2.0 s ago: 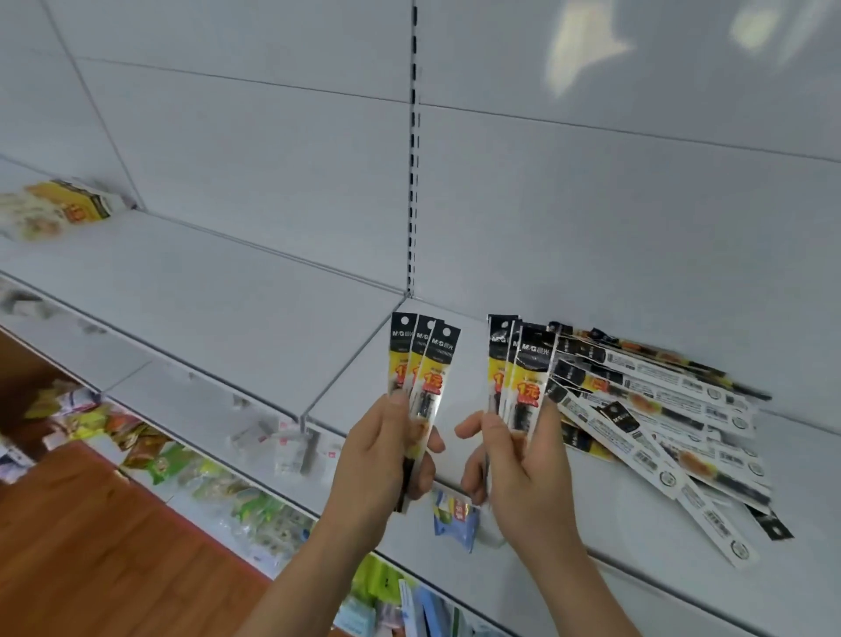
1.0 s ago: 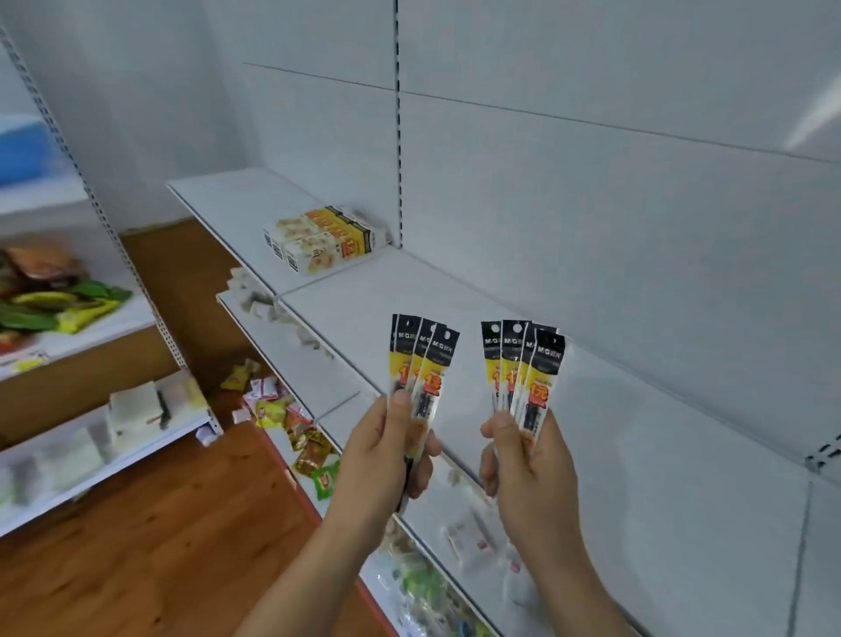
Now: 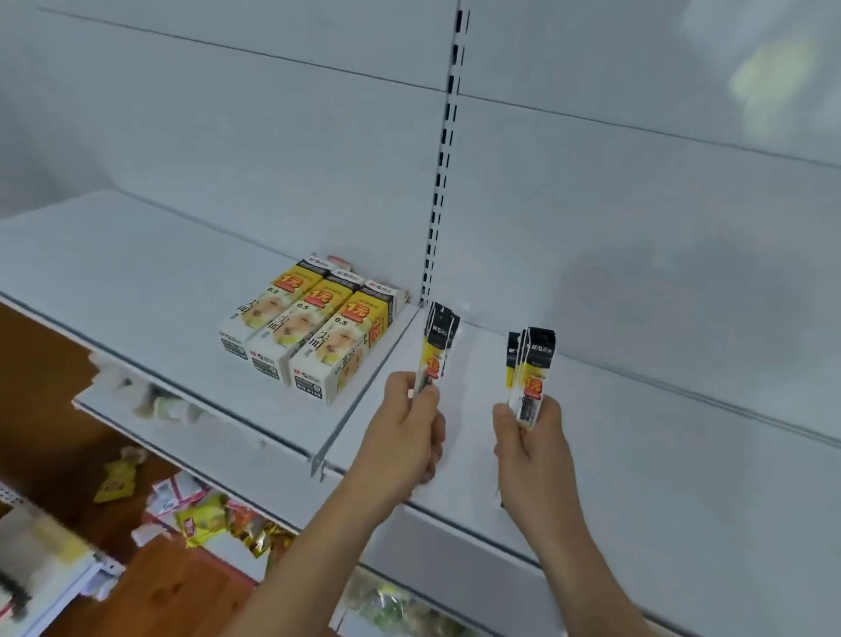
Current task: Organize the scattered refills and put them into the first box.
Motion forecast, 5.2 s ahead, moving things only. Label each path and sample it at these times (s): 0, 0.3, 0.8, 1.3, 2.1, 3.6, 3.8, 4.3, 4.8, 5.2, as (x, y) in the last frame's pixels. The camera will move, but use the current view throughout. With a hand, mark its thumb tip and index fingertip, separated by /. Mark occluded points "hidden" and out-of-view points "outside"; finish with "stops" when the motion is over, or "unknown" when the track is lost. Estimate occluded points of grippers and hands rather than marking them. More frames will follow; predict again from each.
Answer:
bunch of packaged pen refills: (432, 365) (462, 377) (461, 396) (451, 428) (447, 434) (447, 434) (447, 434) (456, 424) stops
bunch of packaged pen refills: (528, 387) (539, 382) (512, 392) (506, 407) (508, 367) stops
yellow and white refill box: (348, 339) (348, 339) (348, 339) (348, 339) (402, 323) (426, 306) (430, 308) (430, 315) (419, 315) (420, 314)
left hand: (432, 383)/(433, 395) (450, 391)/(445, 413) (459, 402)/(449, 401) (460, 397)/(447, 387) (373, 388)/(396, 329) (438, 265)/(434, 219) (440, 270)/(440, 223) (437, 276)/(443, 247) (426, 277)/(431, 246) (426, 277)/(430, 245)
right hand: (505, 406)/(509, 408) (532, 407)/(527, 400) (518, 427)/(532, 405) (518, 448)/(545, 419) (429, 326)/(452, 291) (459, 297)/(483, 245) (493, 331)/(501, 318) (474, 402)/(482, 407) (462, 395)/(469, 399) (456, 400)/(468, 399)

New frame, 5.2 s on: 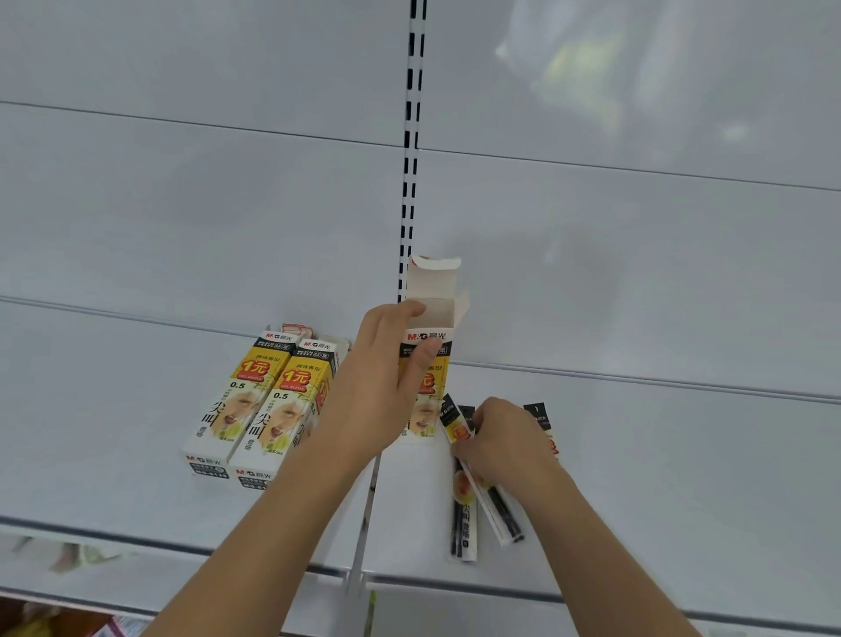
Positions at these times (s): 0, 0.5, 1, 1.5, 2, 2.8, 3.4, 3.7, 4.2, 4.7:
bunch of packaged pen refills: (473, 477) (531, 330) (465, 283) (468, 481) (477, 490) (475, 485) (545, 239) (505, 249) (458, 326) hidden
bunch of packaged pen refills: (543, 428) (543, 428) (543, 428) (543, 428) (543, 428) (543, 428) (543, 428) (543, 428) (543, 428) (555, 483)
yellow and white refill box: (427, 381) (432, 381) (438, 382) (442, 379) (439, 373) (441, 377) (451, 384) (450, 386) (453, 381) (484, 380)
left hand: (427, 341)/(416, 304) (434, 340)/(421, 299) (446, 344)/(424, 298) (450, 341)/(428, 295) (440, 337)/(433, 300) (442, 340)/(434, 301) (458, 358)/(448, 310) (458, 361)/(442, 310) (459, 353)/(450, 305) (491, 355)/(480, 308)
right hand: (466, 451)/(477, 445) (536, 305)/(538, 299) (461, 275)/(457, 275) (498, 287)/(488, 272) (451, 455)/(484, 471) (460, 456)/(478, 463) (543, 221)/(535, 244) (505, 238)/(502, 257) (483, 286)/(475, 274) (524, 439)/(554, 437)

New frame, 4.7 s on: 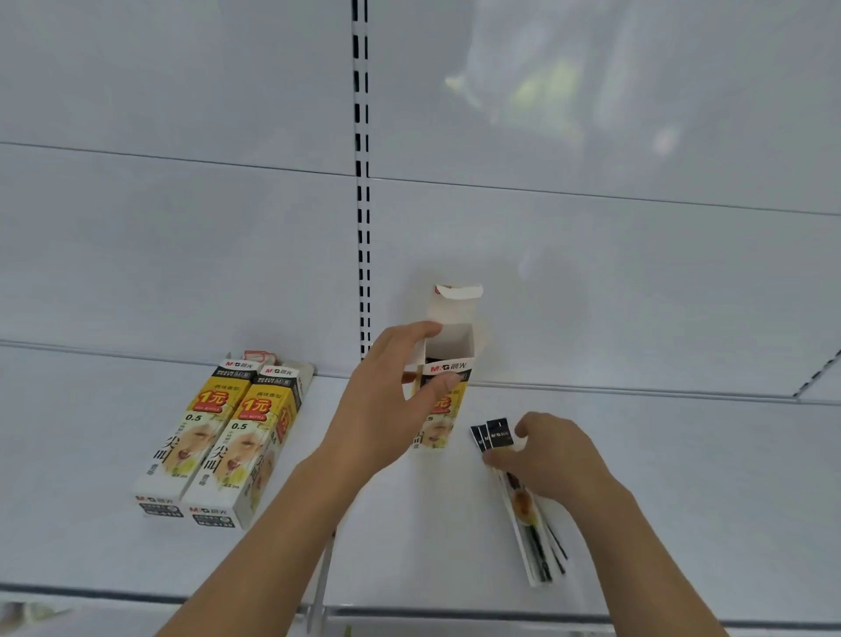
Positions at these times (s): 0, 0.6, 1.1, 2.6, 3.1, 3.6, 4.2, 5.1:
bunch of packaged pen refills: (520, 499) (548, 422) (538, 289) (523, 481) (520, 483) (573, 246) (476, 325) (462, 345)
yellow and white refill box: (442, 401) (451, 407) (449, 415) (454, 411) stops
left hand: (449, 376)/(437, 329) (459, 381)/(447, 333) (457, 394)/(444, 341) (465, 384)/(453, 333) (464, 389)/(452, 338) (465, 393)/(457, 345) (465, 389)/(446, 338) (463, 381)/(452, 328)
right hand: (490, 456)/(519, 452) (534, 382)/(544, 397) (531, 276)/(544, 280) (507, 456)/(523, 464) (499, 455)/(509, 467) (578, 234)/(574, 247) (478, 309)/(472, 308) (482, 342)/(476, 349)

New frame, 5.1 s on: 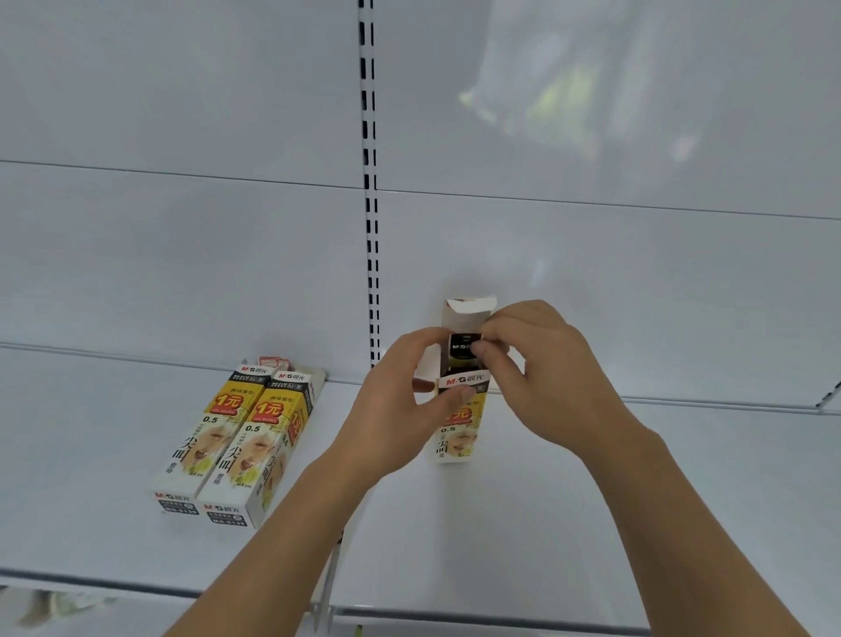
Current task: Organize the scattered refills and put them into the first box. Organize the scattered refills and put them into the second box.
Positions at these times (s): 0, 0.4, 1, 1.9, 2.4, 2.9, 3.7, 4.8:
yellow and white refill box: (459, 414) (454, 412) (450, 408) (441, 399) (441, 399) hidden hidden hidden
left hand: (467, 385)/(455, 333) (465, 377)/(454, 326) (464, 373)/(450, 317) (567, 475)/(543, 400) outside outside outside outside
right hand: (484, 346)/(480, 353) (470, 349)/(453, 346) (476, 355)/(473, 333) (601, 498)/(621, 431) outside outside outside outside

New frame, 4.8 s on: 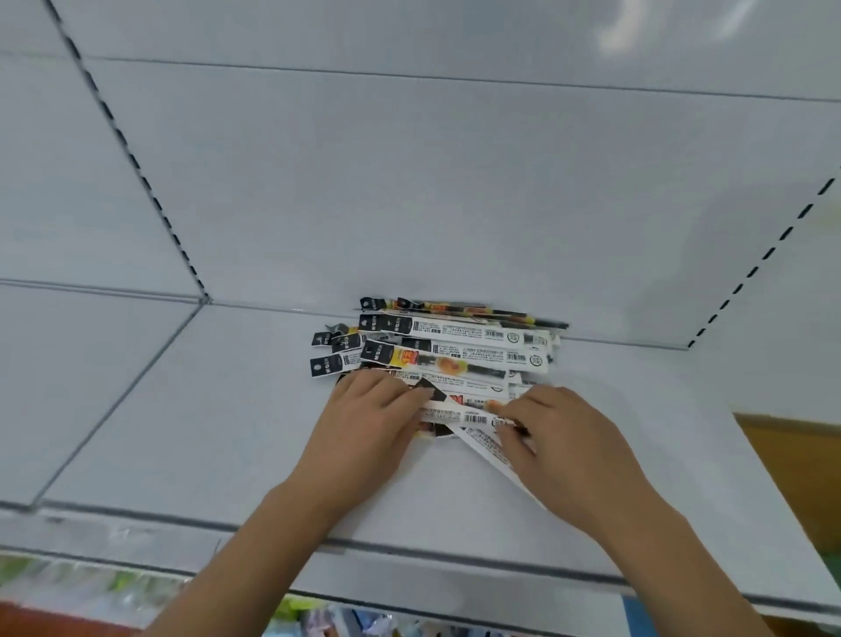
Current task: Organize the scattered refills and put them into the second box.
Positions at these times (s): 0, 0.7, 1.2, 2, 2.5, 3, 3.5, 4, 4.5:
bunch of packaged pen refills: (453, 414) (458, 397) (389, 384) (368, 371) (350, 383) (377, 360) (377, 365) (334, 372) (326, 374)
bunch of packaged pen refills: hidden hidden hidden hidden hidden hidden (460, 417) (444, 390) (446, 366)
left hand: (415, 416)/(423, 396) (426, 398)/(411, 365) (401, 382)/(417, 388) (385, 370)/(406, 367) (346, 364)/(361, 364) (400, 347)/(410, 359) (399, 351)/(404, 367) (352, 352)/(363, 366) (343, 354)/(357, 370)
right hand: (503, 426)/(492, 414) (511, 429)/(510, 426) (475, 406)/(467, 411) (409, 407)/(408, 394) (461, 380)/(462, 368) (410, 413)/(397, 403) (486, 422)/(475, 415) (449, 410)/(445, 384) (463, 367)/(459, 368)

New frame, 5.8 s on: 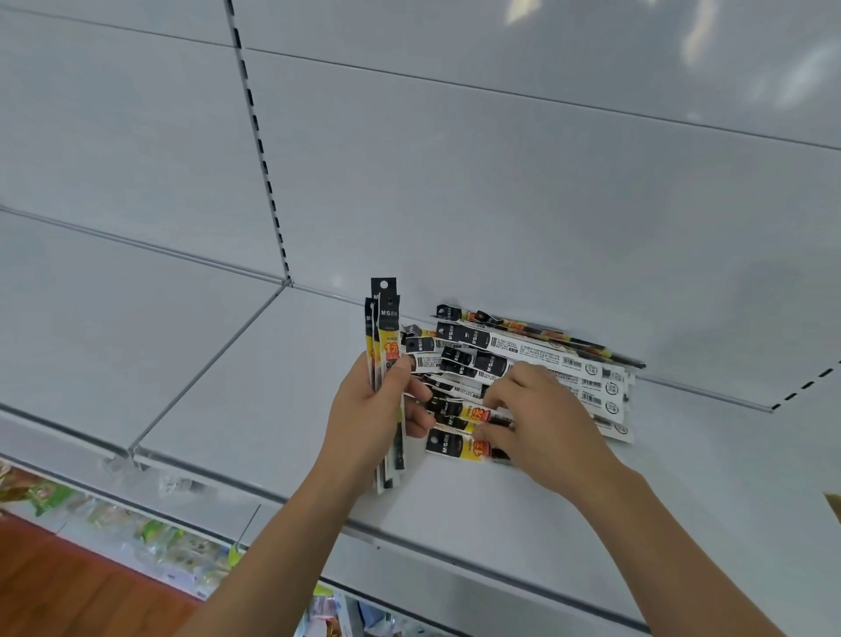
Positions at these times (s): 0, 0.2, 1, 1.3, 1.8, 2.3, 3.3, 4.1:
bunch of packaged pen refills: (386, 378) (388, 378) (415, 372) (477, 376) (476, 391) (498, 396) (103, 405) outside
bunch of packaged pen refills: (484, 418) (497, 399) (542, 380) (582, 408) (585, 419) (594, 425) (207, 399) outside
left hand: (404, 359)/(410, 369) (405, 358)/(411, 370) (435, 361)/(440, 371) (506, 394)/(500, 390) (522, 416)/(507, 420) (521, 427)/(511, 469) (92, 445)/(144, 451) outside
right hand: (471, 431)/(481, 406) (488, 418)/(507, 423) (521, 382)/(525, 384) (541, 408)/(548, 393) (529, 423)/(551, 400) (554, 415)/(543, 437) (196, 443)/(191, 459) outside

